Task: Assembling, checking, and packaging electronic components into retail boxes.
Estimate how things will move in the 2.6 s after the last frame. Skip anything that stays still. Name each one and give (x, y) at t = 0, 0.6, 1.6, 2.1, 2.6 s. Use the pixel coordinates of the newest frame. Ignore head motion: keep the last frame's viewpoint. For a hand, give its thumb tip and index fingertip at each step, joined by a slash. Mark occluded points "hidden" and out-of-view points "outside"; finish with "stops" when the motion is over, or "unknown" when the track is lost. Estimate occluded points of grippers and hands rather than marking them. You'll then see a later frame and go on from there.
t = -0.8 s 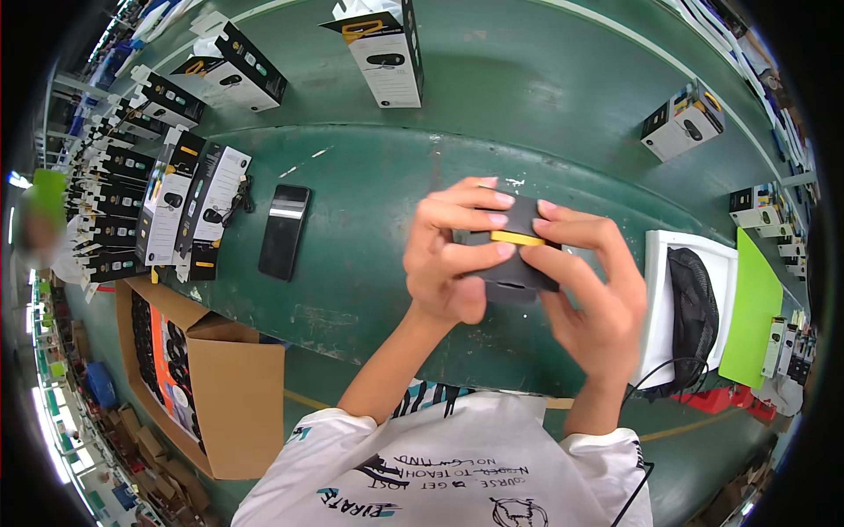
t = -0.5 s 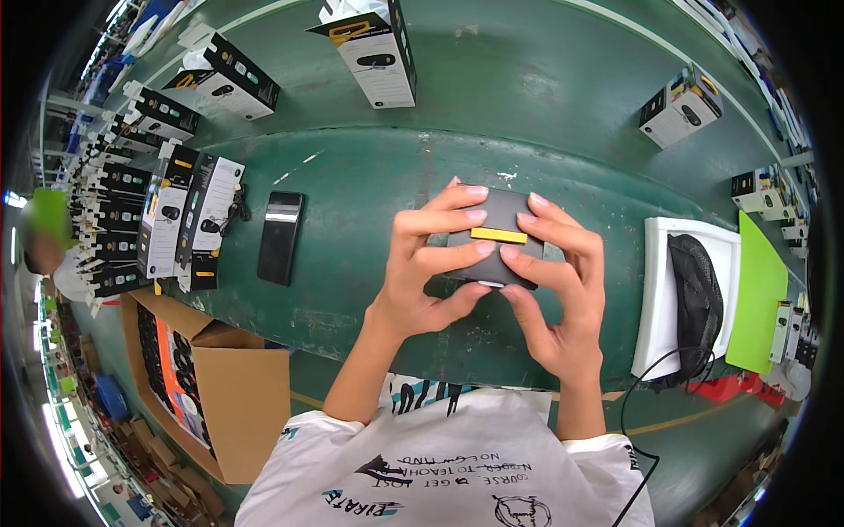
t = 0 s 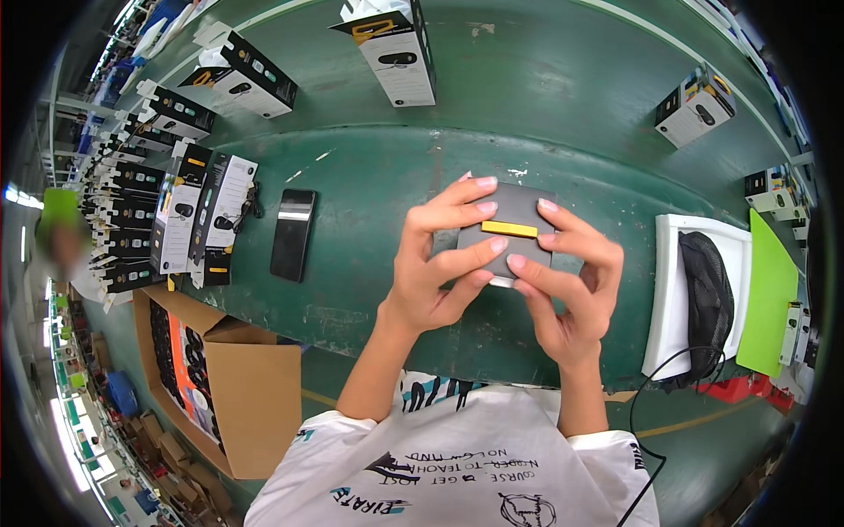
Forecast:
black and white retail box with yellow handle: (508, 237) (496, 187) (491, 182) (485, 182) (494, 194)
left hand: (497, 274)/(506, 249) (489, 172)/(498, 144) (484, 143)/(498, 125) (492, 145)/(499, 130) (514, 192)/(510, 173)
right hand: (509, 279)/(520, 258) (521, 187)/(521, 162) (517, 165)/(516, 157) (517, 166)/(518, 161) (528, 194)/(537, 166)

